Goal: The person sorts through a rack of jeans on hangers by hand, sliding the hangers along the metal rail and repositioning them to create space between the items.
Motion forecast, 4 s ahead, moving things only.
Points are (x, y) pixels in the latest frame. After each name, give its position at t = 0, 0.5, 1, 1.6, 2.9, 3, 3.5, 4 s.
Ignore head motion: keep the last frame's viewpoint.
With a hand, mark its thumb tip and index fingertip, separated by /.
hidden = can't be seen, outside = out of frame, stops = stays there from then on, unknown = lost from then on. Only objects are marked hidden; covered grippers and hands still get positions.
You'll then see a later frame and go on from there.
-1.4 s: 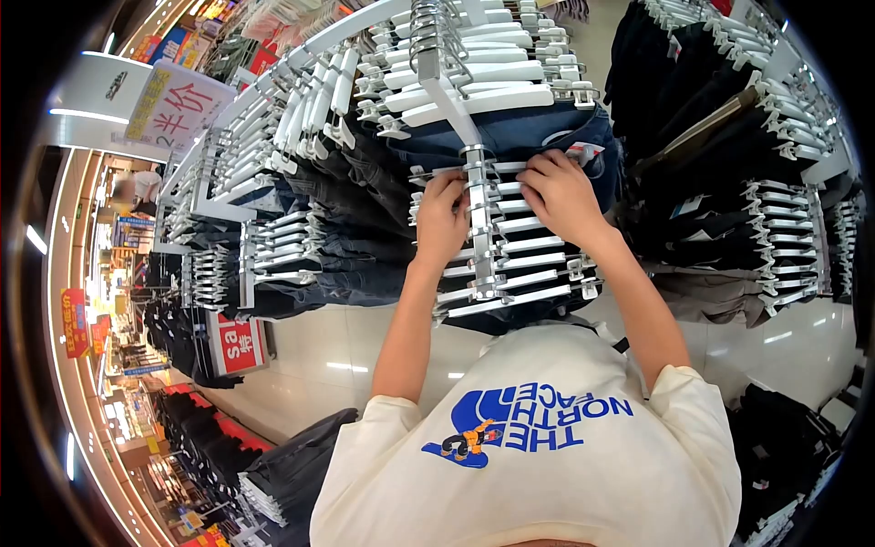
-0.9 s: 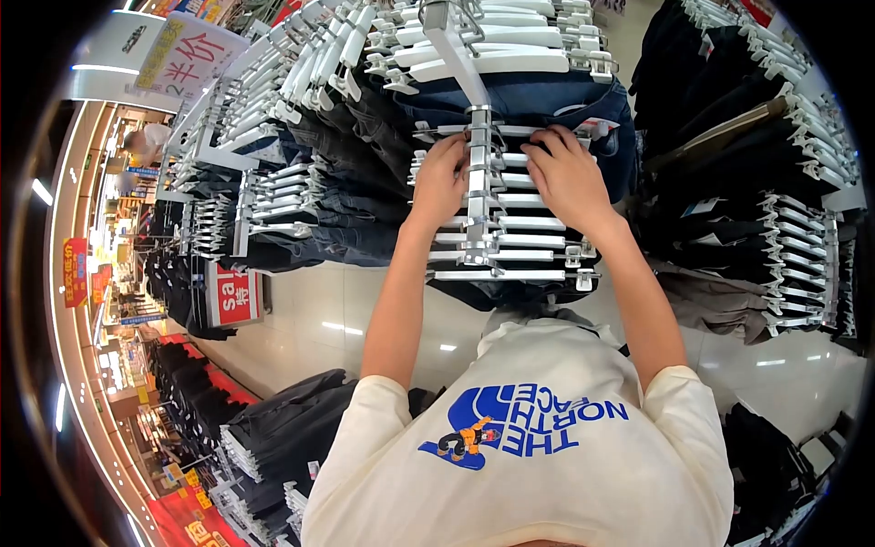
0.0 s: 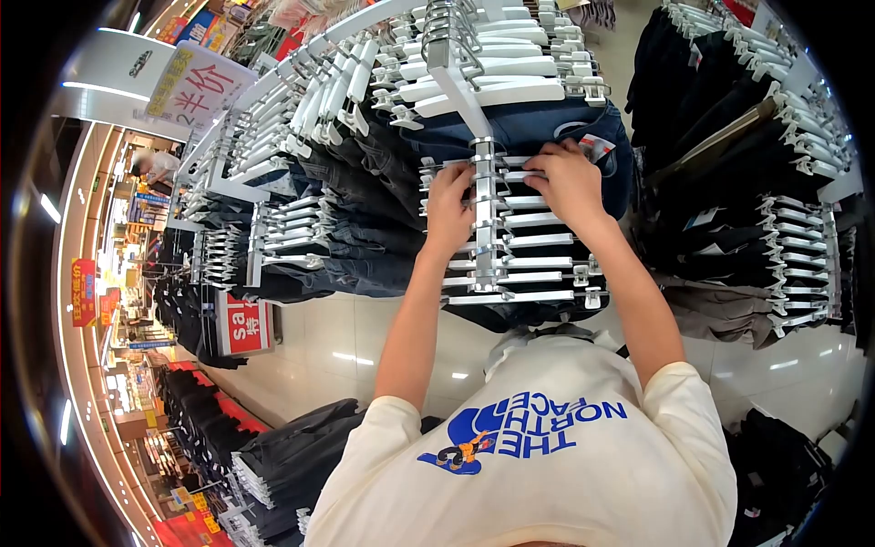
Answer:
left hand: (475, 195)/(478, 172) (474, 194)/(471, 162) (437, 158)/(434, 134) (425, 57)/(430, 37) (435, 60)/(439, 44) stops

